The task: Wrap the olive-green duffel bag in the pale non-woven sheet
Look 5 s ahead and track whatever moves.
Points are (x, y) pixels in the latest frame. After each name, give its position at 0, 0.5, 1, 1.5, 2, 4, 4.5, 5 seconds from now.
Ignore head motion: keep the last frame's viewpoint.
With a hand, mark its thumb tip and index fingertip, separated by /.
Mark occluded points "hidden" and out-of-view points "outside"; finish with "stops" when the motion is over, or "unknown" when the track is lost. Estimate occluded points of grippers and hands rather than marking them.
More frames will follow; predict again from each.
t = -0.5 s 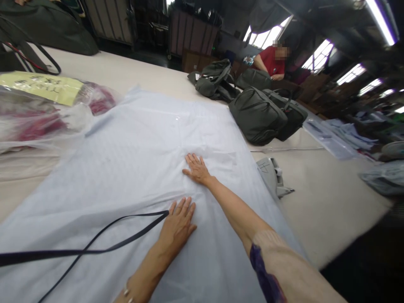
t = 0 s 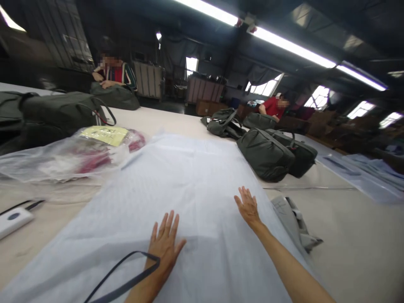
pale non-woven sheet: (186, 215) (190, 205) (194, 206) (192, 200) (190, 219) (193, 227) stops
piece of clear tape: hidden hidden hidden hidden hidden hidden (314, 235) (330, 270)
left hand: (176, 236)/(176, 217) (178, 217)/(172, 202) (188, 231)/(186, 211) (186, 193)/(182, 182) (186, 225)/(184, 208) unknown
right hand: (236, 197)/(239, 189) (254, 211)/(257, 204) (256, 224)/(259, 213) (244, 204)/(248, 194) (221, 221)/(221, 205) (311, 229)/(307, 232) (319, 229)/(316, 232) (324, 255)/(326, 255)

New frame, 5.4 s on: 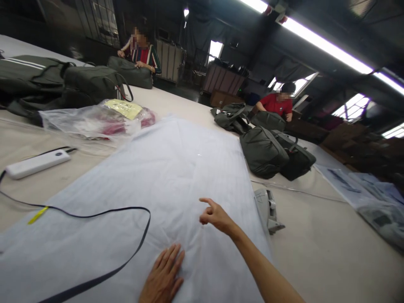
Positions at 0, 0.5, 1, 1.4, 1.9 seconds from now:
pale non-woven sheet: (177, 200) (168, 206) (169, 205) (172, 200) (167, 193)
piece of clear tape: (199, 205) (182, 211) (186, 211) hidden hidden
left hand: (178, 271)/(185, 252) (177, 272)/(185, 253) (171, 261)/(177, 242) (168, 233)/(170, 213) (165, 221)/(167, 203)
right hand: (201, 216)/(199, 204) (183, 213)/(186, 209) (192, 203)/(193, 200) (179, 210)/(184, 194) (184, 197)/(190, 183)

